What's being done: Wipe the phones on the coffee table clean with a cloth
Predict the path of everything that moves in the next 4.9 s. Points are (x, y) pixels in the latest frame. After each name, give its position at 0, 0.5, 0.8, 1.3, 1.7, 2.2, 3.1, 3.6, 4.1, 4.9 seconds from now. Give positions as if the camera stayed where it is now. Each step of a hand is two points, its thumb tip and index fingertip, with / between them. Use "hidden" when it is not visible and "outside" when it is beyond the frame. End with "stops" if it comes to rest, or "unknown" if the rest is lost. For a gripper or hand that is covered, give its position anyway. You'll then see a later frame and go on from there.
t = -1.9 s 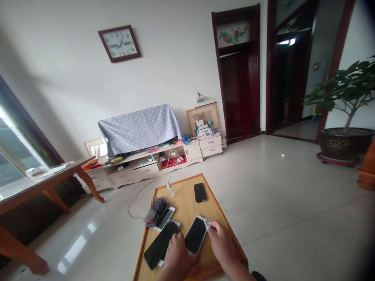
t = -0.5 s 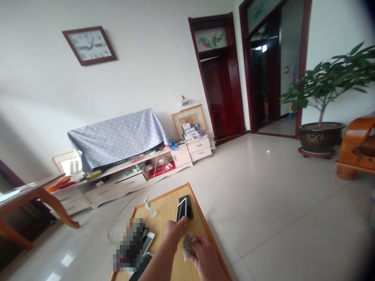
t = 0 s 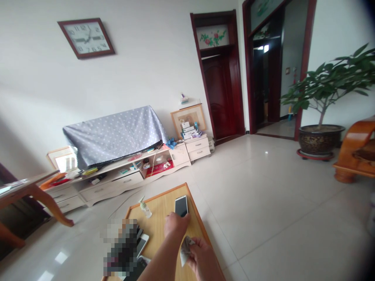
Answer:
black smartphone: (136, 272) (136, 272) (136, 272) (136, 272) (136, 272) (136, 272) outside (144, 280) outside (174, 279)
small gray cloth: (186, 250) (186, 249) (184, 249) (183, 250) (183, 251) (180, 258) outside (172, 276) stops
left hand: (187, 215)/(177, 217) (190, 212)/(175, 214) (189, 215)/(175, 214) (189, 215)/(176, 214) (187, 212)/(174, 215) (146, 245)/(146, 244) outside outside outside outside
right hand: (188, 246)/(190, 245) (188, 246)/(190, 245) (186, 245)/(188, 246) (186, 244)/(187, 244) (186, 245)/(187, 244) (181, 251)/(183, 251) (169, 275)/(172, 268) (174, 269)/(174, 264) (172, 269)/(174, 265) (173, 270)/(176, 260)

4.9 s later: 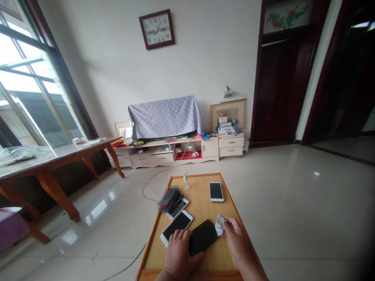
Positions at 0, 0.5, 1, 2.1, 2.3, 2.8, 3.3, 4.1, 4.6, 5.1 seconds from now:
black smartphone: (202, 237) (197, 244) (192, 248) (195, 243) (190, 245) (189, 245) (190, 245) (195, 242) (192, 244) (197, 241)
small gray cloth: (220, 225) (221, 235) (200, 240) (192, 236) (190, 236) (189, 233) (192, 230) (203, 235) (197, 232) (189, 248)
left hand: (199, 257)/(194, 239) (190, 269)/(183, 244) (181, 273)/(178, 248) (176, 268)/(175, 250) (179, 270)/(175, 250) (178, 268)/(175, 248) (178, 268)/(175, 247) (179, 269)/(176, 250) (178, 270)/(176, 249) (179, 274)/(176, 252)
right hand: (223, 221)/(222, 218) (224, 231)/(224, 225) (198, 250)/(195, 240) (174, 267)/(176, 251) (185, 247)/(188, 235) (185, 242)/(186, 232) (187, 238)/(190, 228) (200, 246)/(201, 234) (195, 235)/(198, 226) (190, 261)/(185, 251)

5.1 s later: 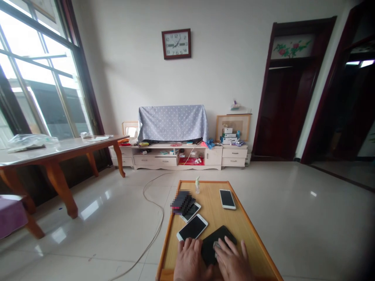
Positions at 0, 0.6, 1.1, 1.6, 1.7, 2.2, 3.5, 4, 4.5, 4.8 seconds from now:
small gray cloth: (216, 246) (202, 240) (210, 256) (226, 257) (234, 259) (239, 262) (240, 262) (239, 263) (230, 252) hidden
left hand: (211, 268)/(204, 248) (200, 255)/(202, 246) (206, 261)/(205, 255) (209, 262)/(209, 257) (210, 263)/(210, 255) (208, 253)/(206, 243) (190, 249)/(191, 236) (205, 246)/(206, 236) (182, 213)/(179, 206) (181, 203)/(173, 198)
right hand: (219, 258)/(211, 249) (206, 247)/(200, 250) (219, 260)/(212, 261) (232, 256)/(229, 258) (239, 257)/(235, 257) (246, 259)/(240, 259) (245, 260)/(239, 255) (244, 260)/(239, 262) (230, 236)/(231, 230) (206, 202)/(209, 198)

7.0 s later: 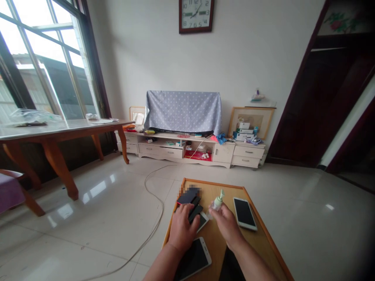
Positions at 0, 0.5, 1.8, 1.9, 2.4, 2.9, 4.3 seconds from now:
small spray bottle: (217, 204) outside outside outside outside outside outside
left hand: (197, 216)/(195, 209) outside outside outside outside outside outside
right hand: (211, 207)/(211, 204) outside outside outside outside outside outside

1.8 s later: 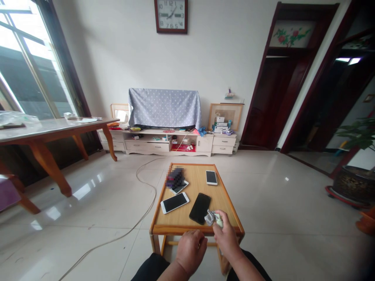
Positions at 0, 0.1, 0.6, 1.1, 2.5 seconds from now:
small spray bottle: (219, 221) (218, 220) (218, 219) (217, 220) (199, 200)
left hand: (203, 240)/(202, 247) (203, 240)/(202, 246) (202, 240)/(201, 245) (202, 240)/(201, 246) (201, 216)/(199, 213)
right hand: (214, 221)/(215, 212) (214, 220)/(215, 211) (213, 219)/(216, 212) (213, 218)/(215, 212) (194, 201)/(199, 192)

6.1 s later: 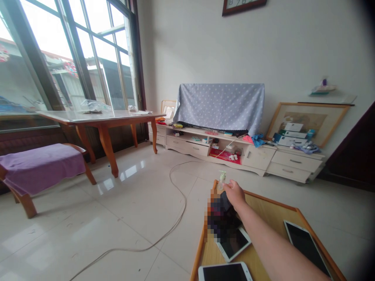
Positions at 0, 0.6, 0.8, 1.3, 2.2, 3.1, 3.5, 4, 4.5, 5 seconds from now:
right hand: (224, 184)/(228, 181) outside outside outside unknown

